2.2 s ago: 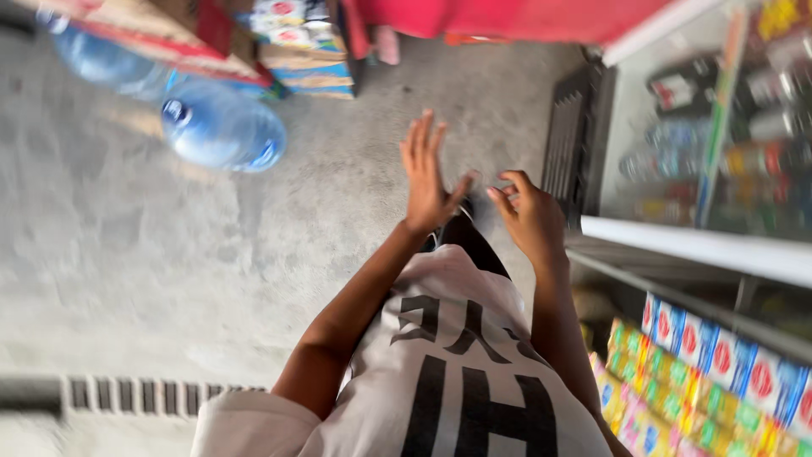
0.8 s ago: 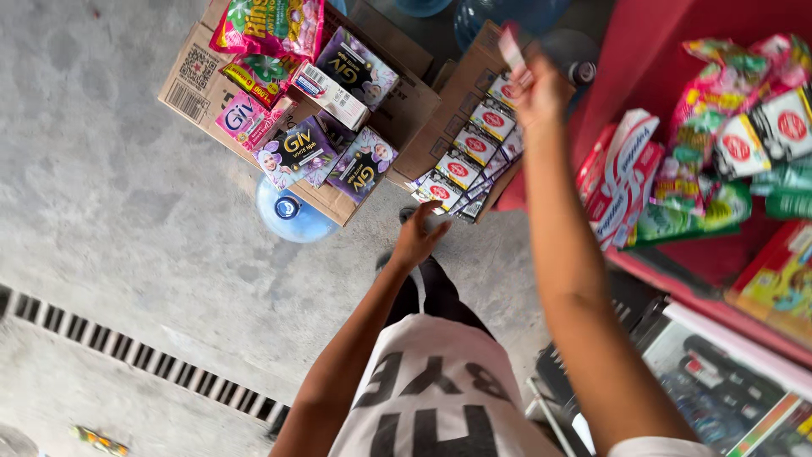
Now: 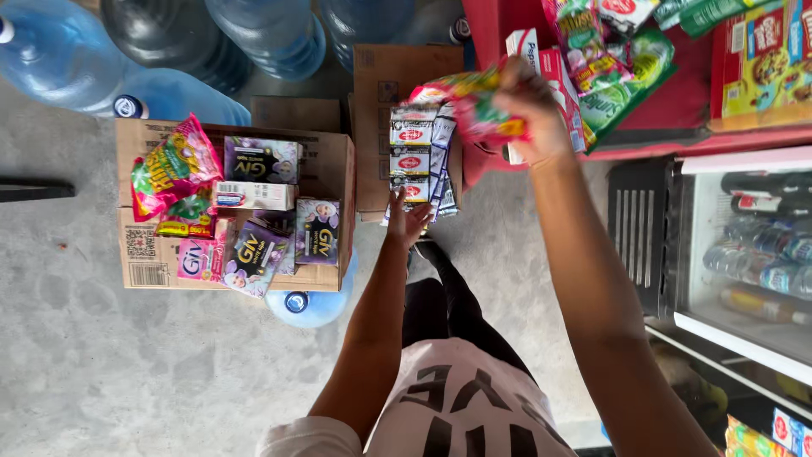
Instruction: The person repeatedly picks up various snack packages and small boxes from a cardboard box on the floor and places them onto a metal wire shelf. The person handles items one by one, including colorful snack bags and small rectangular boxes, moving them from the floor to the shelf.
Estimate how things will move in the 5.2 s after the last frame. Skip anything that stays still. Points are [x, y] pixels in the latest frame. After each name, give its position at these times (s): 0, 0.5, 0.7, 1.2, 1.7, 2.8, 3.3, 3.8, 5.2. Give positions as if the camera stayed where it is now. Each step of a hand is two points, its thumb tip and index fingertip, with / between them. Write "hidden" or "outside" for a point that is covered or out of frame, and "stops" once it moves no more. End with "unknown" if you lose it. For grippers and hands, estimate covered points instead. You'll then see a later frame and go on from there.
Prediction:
pink detergent sachet strip: [472, 104] [707, 59] [626, 188] [562, 322] [686, 454] outside outside outside outside
left hand: [401, 186]/[398, 186] [407, 176]/[406, 177] [397, 178]/[432, 182] [493, 251]/[501, 237] outside/[670, 453] outside outside outside outside
right hand: [503, 97]/[517, 79] [772, 48]/[760, 17] [753, 255]/[737, 222] [647, 437]/[646, 425] outside outside unknown

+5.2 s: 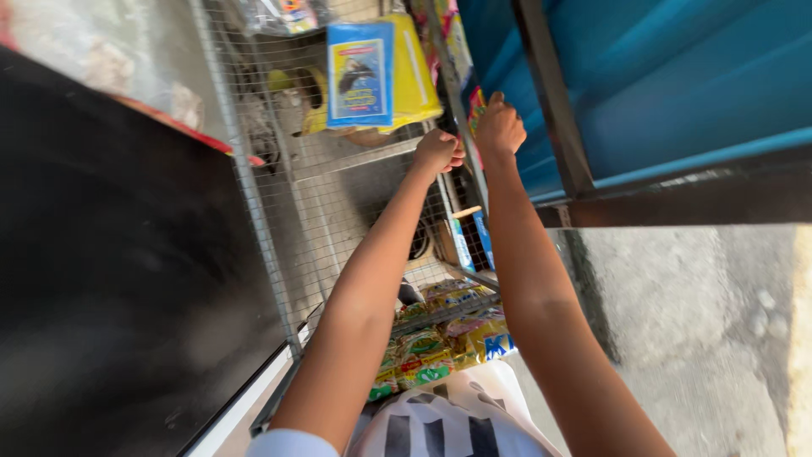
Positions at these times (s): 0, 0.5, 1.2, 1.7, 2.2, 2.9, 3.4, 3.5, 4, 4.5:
pink detergent sachet strip: [476, 112] [456, 60] stops
left hand: [458, 138]/[462, 145] [378, 152]/[367, 144] outside outside outside outside outside outside outside outside
right hand: [485, 114]/[496, 105] [424, 59]/[459, 6] outside outside outside outside outside outside outside outside

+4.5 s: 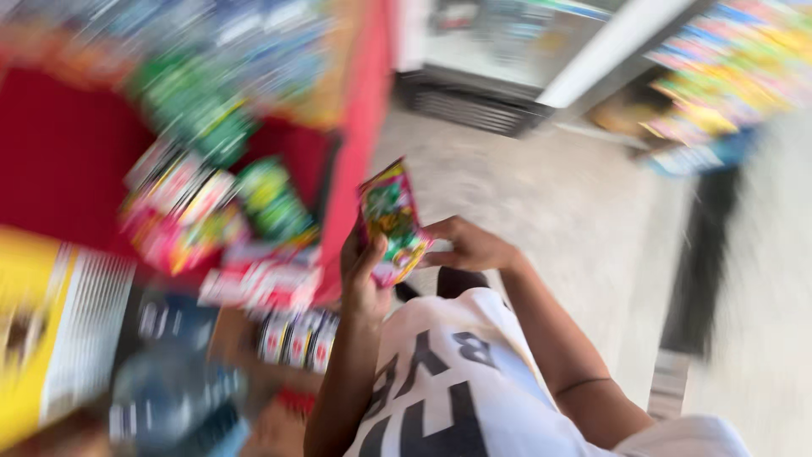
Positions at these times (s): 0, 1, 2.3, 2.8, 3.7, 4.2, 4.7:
pink and green sachet strip: [393, 222] outside outside outside outside outside outside
left hand: [379, 239]/[379, 205] outside outside outside outside outside outside
right hand: [422, 265]/[408, 247] [777, 210]/outside outside outside outside outside outside

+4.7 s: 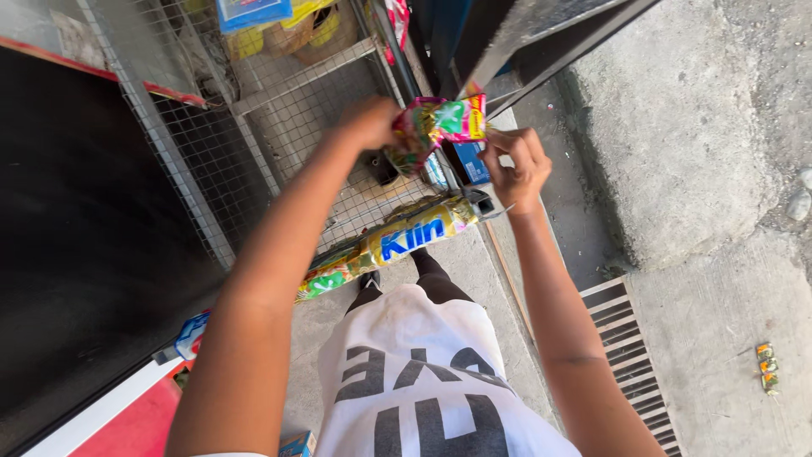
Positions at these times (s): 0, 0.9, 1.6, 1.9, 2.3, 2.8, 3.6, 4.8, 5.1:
pink and green sachet strip: [438, 127] [440, 139] [459, 152] [430, 157] [485, 142] [456, 153] [419, 184] hidden hidden
left hand: [401, 150]/[395, 131] [438, 171]/[432, 146] [410, 157]/[421, 143] [406, 176]/[417, 133] [437, 175]/[427, 145] [458, 179]/[442, 119] [398, 192]/[366, 144] outside outside
right hand: [486, 141]/[492, 138] [451, 170]/[456, 134] [506, 153]/[504, 144] [458, 171]/[457, 162] [548, 140]/[546, 139] [500, 167]/[501, 153] [551, 178]/[538, 162] outside outside

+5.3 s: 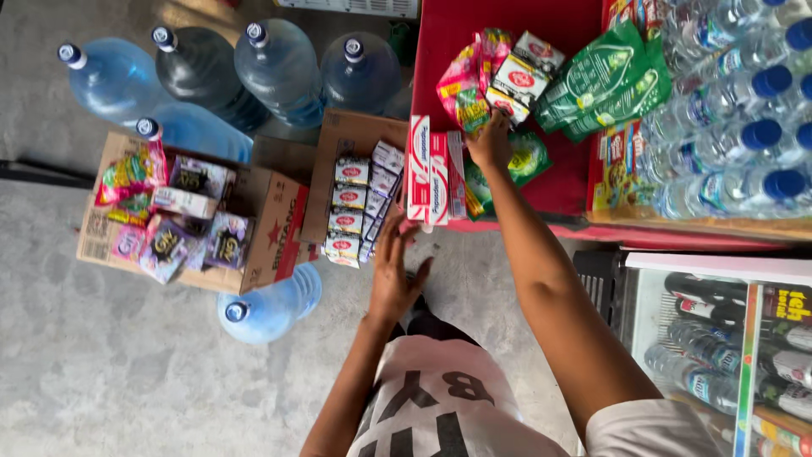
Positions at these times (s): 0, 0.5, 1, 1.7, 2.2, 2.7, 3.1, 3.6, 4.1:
pink detergent sachet strip: [464, 93] outside [446, 159] [397, 132] [475, 128] [518, 172] outside outside outside
pink detergent sachet strip: [492, 51] [492, 51] [492, 51] [535, 17] outside [533, 317] outside outside outside
left hand: [431, 258]/[418, 225] [436, 201]/[433, 169] [420, 116]/[439, 112] [388, 114]/[398, 109] [450, 83]/[495, 101] [504, 230]/[531, 208] outside outside outside
right hand: [466, 129]/[494, 104] [575, 10]/outside [484, 198]/[494, 157] outside outside [592, 420]/[597, 417] outside outside outside

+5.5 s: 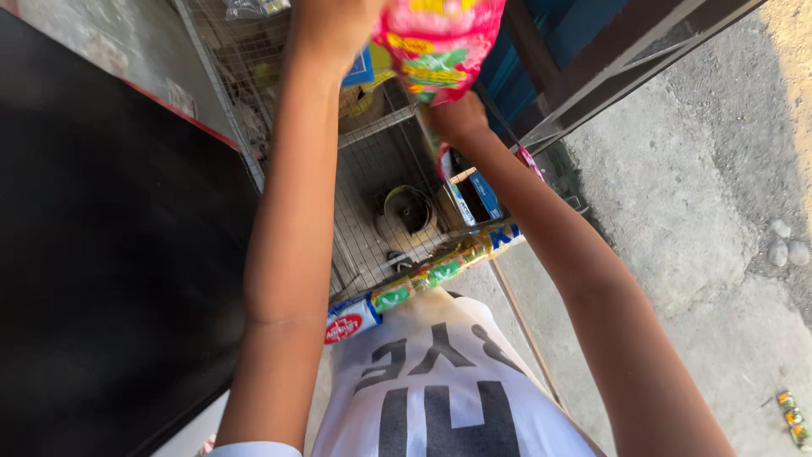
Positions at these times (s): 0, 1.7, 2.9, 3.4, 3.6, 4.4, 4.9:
pink detergent sachet strip: [444, 140] [456, 65] [460, 91] [460, 91] hidden hidden hidden
pink detergent sachet strip: hidden hidden [508, 34] [497, 87] [513, 79] [484, 122] hidden
right hand: [430, 107]/[435, 104] [464, 113]/[466, 93] [474, 84]/[482, 72] [475, 144]/[496, 128] [477, 153]/[479, 151] [472, 158]/[451, 146] [383, 224]/[416, 171]

